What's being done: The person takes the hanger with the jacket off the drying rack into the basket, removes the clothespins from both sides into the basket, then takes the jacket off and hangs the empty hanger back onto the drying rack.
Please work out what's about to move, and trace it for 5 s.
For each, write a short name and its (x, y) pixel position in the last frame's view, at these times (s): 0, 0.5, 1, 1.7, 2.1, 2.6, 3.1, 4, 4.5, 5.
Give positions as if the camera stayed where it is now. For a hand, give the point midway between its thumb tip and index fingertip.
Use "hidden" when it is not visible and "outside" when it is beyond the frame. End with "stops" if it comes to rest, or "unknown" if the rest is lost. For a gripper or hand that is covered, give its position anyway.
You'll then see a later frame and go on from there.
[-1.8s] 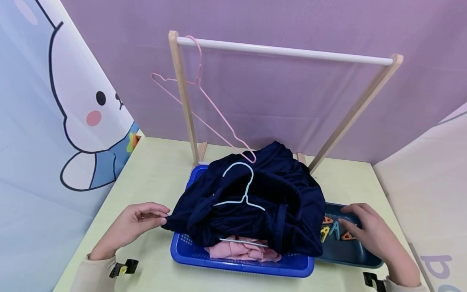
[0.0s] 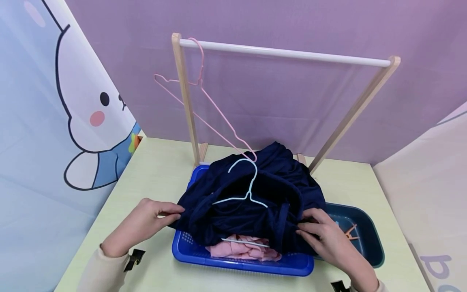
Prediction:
light blue wire hanger: (247, 215) (248, 213) (248, 213) (249, 213) (247, 213) (236, 207) (219, 197) (208, 192) (214, 197) (218, 200)
left hand: (179, 216) (194, 209) (212, 202) (218, 200) (216, 200) (206, 195) (192, 191) (181, 189) (188, 192) (191, 193)
right hand: (295, 231) (297, 232) (297, 233) (294, 230) (287, 226) (301, 225) (313, 222) (308, 220) (288, 218) (272, 212)

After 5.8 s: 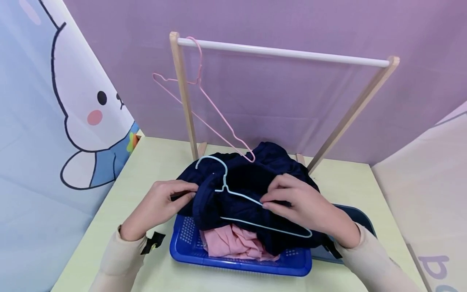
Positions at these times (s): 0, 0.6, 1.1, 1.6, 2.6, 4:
light blue wire hanger: (223, 200) (233, 203) (253, 205) (294, 201) (361, 174) (316, 106)
left hand: (194, 194) (202, 196) (200, 201) (211, 208) (163, 211) (172, 230)
right hand: (261, 206) (247, 197) (267, 194) (312, 190) (385, 167) (338, 96)

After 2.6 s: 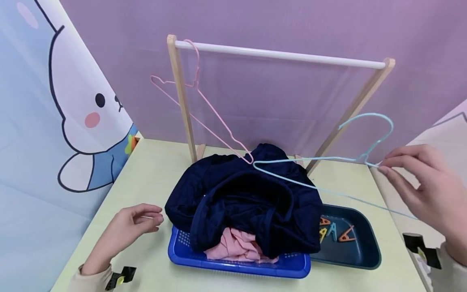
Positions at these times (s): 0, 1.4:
light blue wire hanger: (359, 176) (314, 108)
left hand: (161, 214) (170, 233)
right hand: (383, 169) (336, 98)

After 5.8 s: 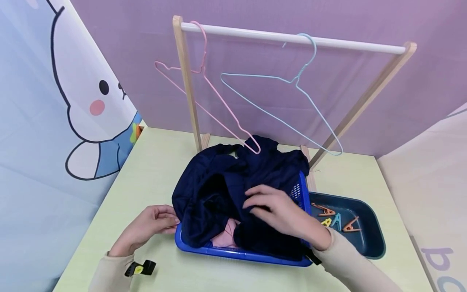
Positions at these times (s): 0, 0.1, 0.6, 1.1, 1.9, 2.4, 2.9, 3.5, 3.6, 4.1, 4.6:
right hand: (247, 209) (239, 216) (233, 225) (234, 227) (254, 158) (250, 160) (257, 155) (255, 216) (253, 224) (252, 225) (248, 228)

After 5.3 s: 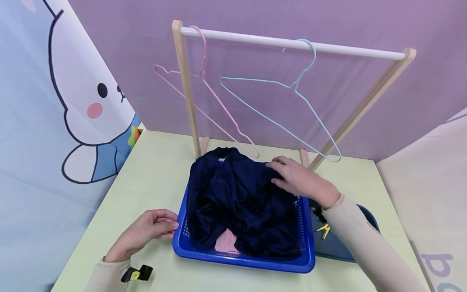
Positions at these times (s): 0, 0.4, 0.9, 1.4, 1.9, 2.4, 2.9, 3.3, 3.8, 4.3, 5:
navy blue jacket: (242, 203) (242, 202) (242, 202) (233, 205) (236, 205) (237, 204) (239, 208) (240, 208) (239, 209) (235, 210) (229, 211)
right hand: (268, 174) (275, 171) (275, 168) (243, 210) (234, 243) (231, 240) (236, 179) (233, 164) (237, 171) (246, 218) (237, 218)

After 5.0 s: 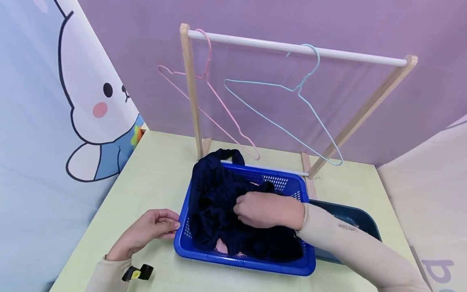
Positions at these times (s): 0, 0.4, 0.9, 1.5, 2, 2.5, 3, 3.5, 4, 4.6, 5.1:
navy blue jacket: (231, 212) (240, 214) (239, 213) (238, 213) (238, 214) (241, 219) (240, 214) (244, 219) stops
right hand: (239, 219) (213, 183) (199, 164) (203, 159) (211, 167) (247, 214) (251, 233) (236, 204) (238, 162) (241, 162) (261, 197)

